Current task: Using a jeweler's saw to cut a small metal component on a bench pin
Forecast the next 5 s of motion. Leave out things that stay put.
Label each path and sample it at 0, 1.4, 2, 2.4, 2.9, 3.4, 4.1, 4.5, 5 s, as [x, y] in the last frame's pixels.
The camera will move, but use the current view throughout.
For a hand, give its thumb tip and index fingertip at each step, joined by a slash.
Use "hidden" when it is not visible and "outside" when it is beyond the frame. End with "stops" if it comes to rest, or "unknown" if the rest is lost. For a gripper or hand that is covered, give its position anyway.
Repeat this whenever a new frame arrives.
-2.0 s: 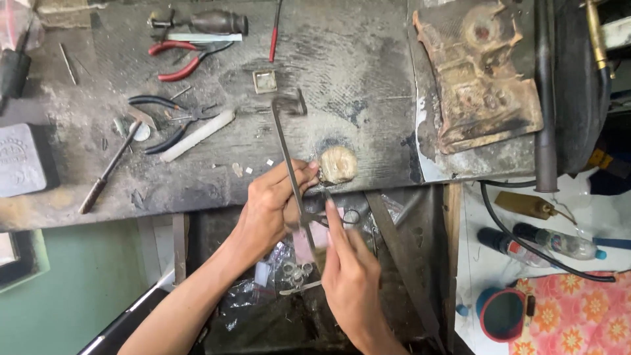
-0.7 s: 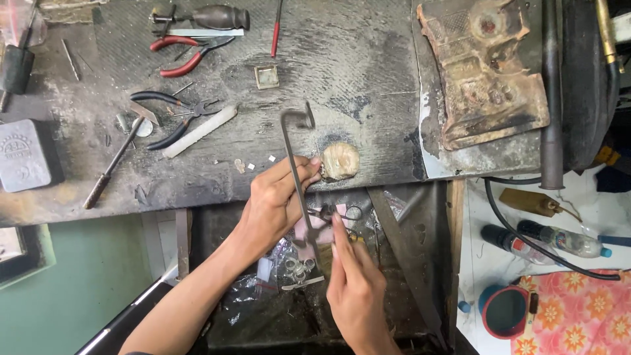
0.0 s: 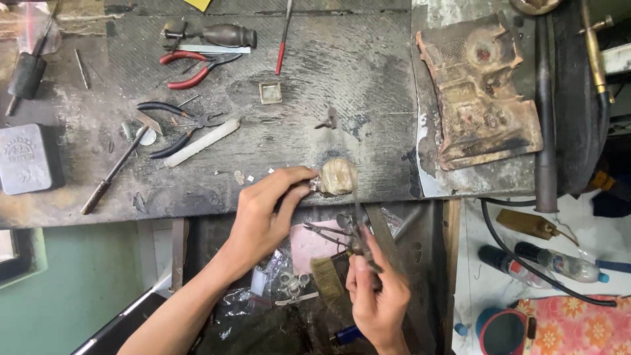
jeweler's saw: [357, 209] [307, 226] [381, 212] [335, 213] [303, 191] [337, 193] [308, 199] [297, 220] [287, 191]
small silver ring: [315, 183] [297, 189] [313, 187] [319, 180] stops
white wax stick: [202, 143] [290, 224] [187, 154] stops
left hand: [305, 188]/[316, 176] [283, 234]/[297, 227] [311, 195]/[312, 176] [317, 191]/[315, 185] [306, 187]/[305, 198] [310, 188]/[312, 188] [305, 188]/[310, 194] [310, 190]/[312, 190] [309, 189]/[314, 187]
right hand: [359, 262]/[362, 231] [324, 285]/[320, 254] [364, 272]/[364, 241] [348, 266]/[352, 238] [329, 249]/[330, 223] [333, 250]/[327, 226] [331, 254]/[331, 226] [327, 265]/[335, 241] [325, 247]/[328, 220]

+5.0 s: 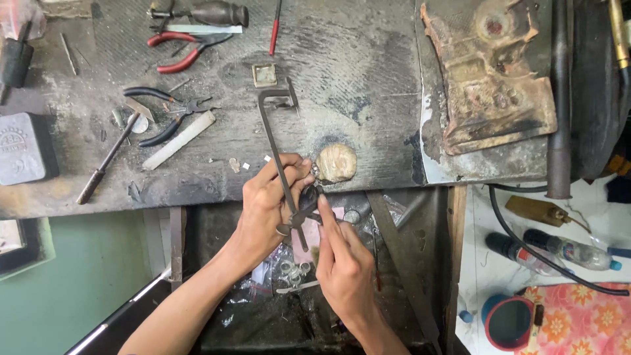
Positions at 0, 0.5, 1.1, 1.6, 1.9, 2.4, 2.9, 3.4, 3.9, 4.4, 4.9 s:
jeweler's saw: [283, 177] [290, 207] [291, 202] [286, 187] [291, 202] [303, 180] [308, 177] [313, 192] [314, 164] [317, 192] [314, 178]
small silver ring: [314, 170] [313, 168] [314, 168] [314, 167] [315, 167] [335, 163] [340, 162] stops
left hand: [304, 175]/[310, 172] [306, 173]/[308, 176] [308, 175]/[309, 176] [308, 174]/[310, 171] [308, 175]/[309, 173] [329, 174]/[325, 163] [337, 171]/[333, 156] [338, 170]/[334, 166] [333, 166]/[337, 159] [337, 169]/[333, 166] [335, 170]/[332, 170]
right hand: [324, 234]/[326, 207] [328, 252]/[333, 227] [330, 247]/[331, 221] [327, 242]/[330, 214] [331, 247]/[331, 220] [346, 236]/[346, 209] [356, 231]/[353, 207] [357, 244]/[360, 216] [351, 226]/[353, 197] [355, 248]/[358, 217] [351, 237]/[354, 206]

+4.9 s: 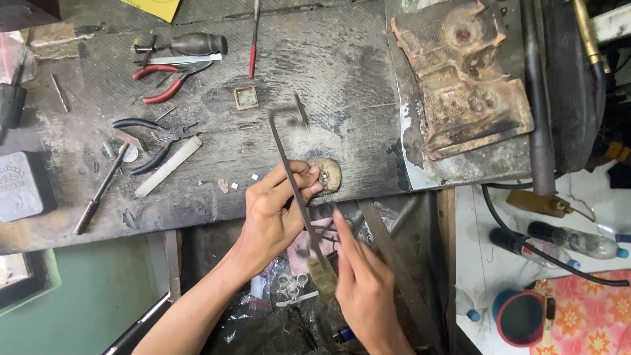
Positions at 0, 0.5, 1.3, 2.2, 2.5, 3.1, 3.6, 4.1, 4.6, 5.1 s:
jeweler's saw: [298, 195] [300, 205] [294, 200] [287, 187] [285, 188] [291, 195] [297, 213] [286, 190] [296, 219] [286, 190]
right hand: [338, 250]/[339, 220] [341, 262]/[344, 230] [338, 255]/[340, 223] [336, 246]/[334, 214] [335, 244]/[334, 214] [339, 251]/[337, 221] [342, 257]/[342, 229] [339, 242]/[336, 215] [343, 261]/[343, 234] [334, 247]/[333, 217]

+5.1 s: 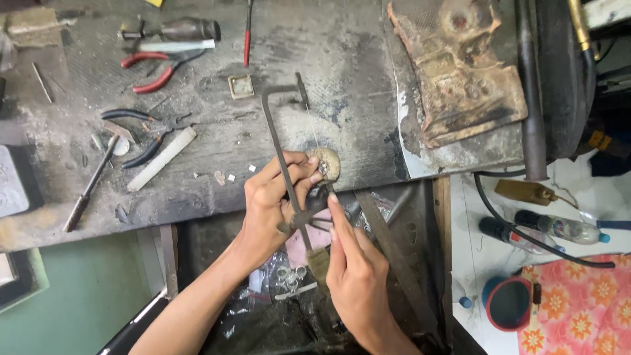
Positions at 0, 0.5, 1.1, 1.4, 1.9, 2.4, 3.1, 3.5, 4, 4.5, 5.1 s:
jeweler's saw: [287, 177] [297, 206] [298, 204] [297, 196] [293, 185] [298, 200] [301, 210] [297, 197] [352, 173] [375, 160] [342, 162]
right hand: [336, 233]/[334, 204] [341, 256]/[342, 226] [344, 247]/[345, 218] [345, 243]/[342, 214] [340, 240]/[341, 212] [345, 251]/[343, 221] [352, 246]/[348, 219] [344, 242]/[343, 216] [352, 231]/[345, 201] [363, 232]/[353, 202] [344, 222]/[337, 196]

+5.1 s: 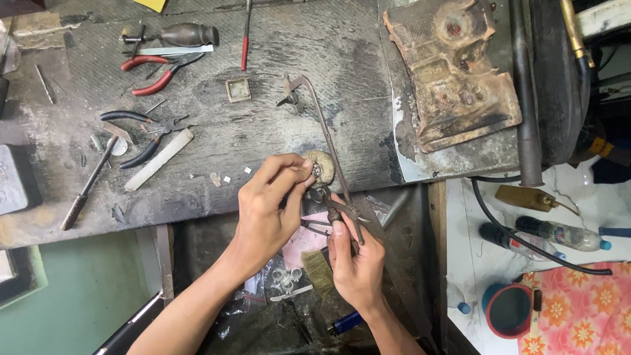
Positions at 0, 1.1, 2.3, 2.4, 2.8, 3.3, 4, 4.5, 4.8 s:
jeweler's saw: [336, 168] [348, 188] [349, 187] [348, 185] [336, 173] [361, 179] [409, 147] [418, 143] [426, 142]
small silver ring: [317, 171] [314, 171] [314, 169] [314, 168] [314, 168] [314, 169] [315, 213] [327, 227] [326, 227]
left hand: [308, 177]/[308, 177] [305, 175]/[305, 182] [305, 175]/[307, 177] [304, 175]/[306, 178] [306, 175]/[307, 178] [307, 175]/[306, 172] [309, 213]/[320, 202] [316, 237]/[323, 217] [314, 238]/[323, 217]
right hand: [337, 227]/[330, 201] [341, 244]/[337, 223] [342, 242]/[339, 219] [344, 241]/[342, 217] [345, 228]/[340, 206] [359, 237]/[355, 212] [337, 238]/[332, 211] [330, 238]/[332, 226] [329, 239]/[334, 224]

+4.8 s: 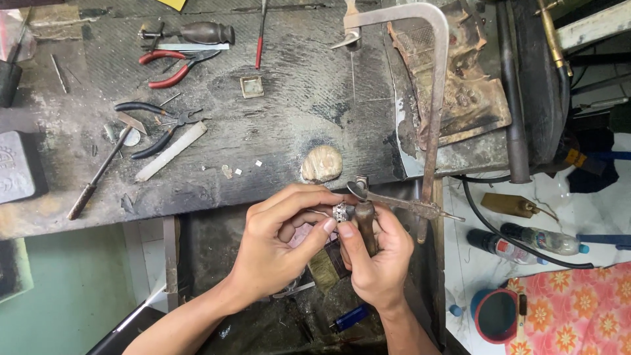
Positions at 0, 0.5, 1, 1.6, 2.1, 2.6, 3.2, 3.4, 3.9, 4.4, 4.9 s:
jeweler's saw: [433, 133] [432, 138] [373, 173] [361, 171] [352, 165] [357, 180] [355, 168] [361, 187] [356, 171] [313, 171] [311, 178]
small silver ring: [341, 212] [341, 213] [322, 168] [323, 164] [328, 167] stops
left hand: [333, 220]/[341, 199] [335, 218]/[342, 204] [319, 172]/[323, 159] [325, 171]/[325, 155] [323, 170]/[323, 168] [322, 168]/[321, 169] [319, 167]/[324, 169] [320, 169]/[324, 171] [320, 168]/[323, 172] [320, 168]/[322, 175] [313, 168]/[325, 169]
right hand: [343, 224]/[346, 212] [344, 223]/[348, 205] [350, 242]/[347, 219] [350, 238]/[348, 218] [339, 227]/[337, 208] [343, 240]/[346, 221] [345, 231]/[346, 211] [351, 251]/[353, 230] [346, 233]/[347, 211] [345, 224]/[343, 201] [346, 232]/[344, 207]

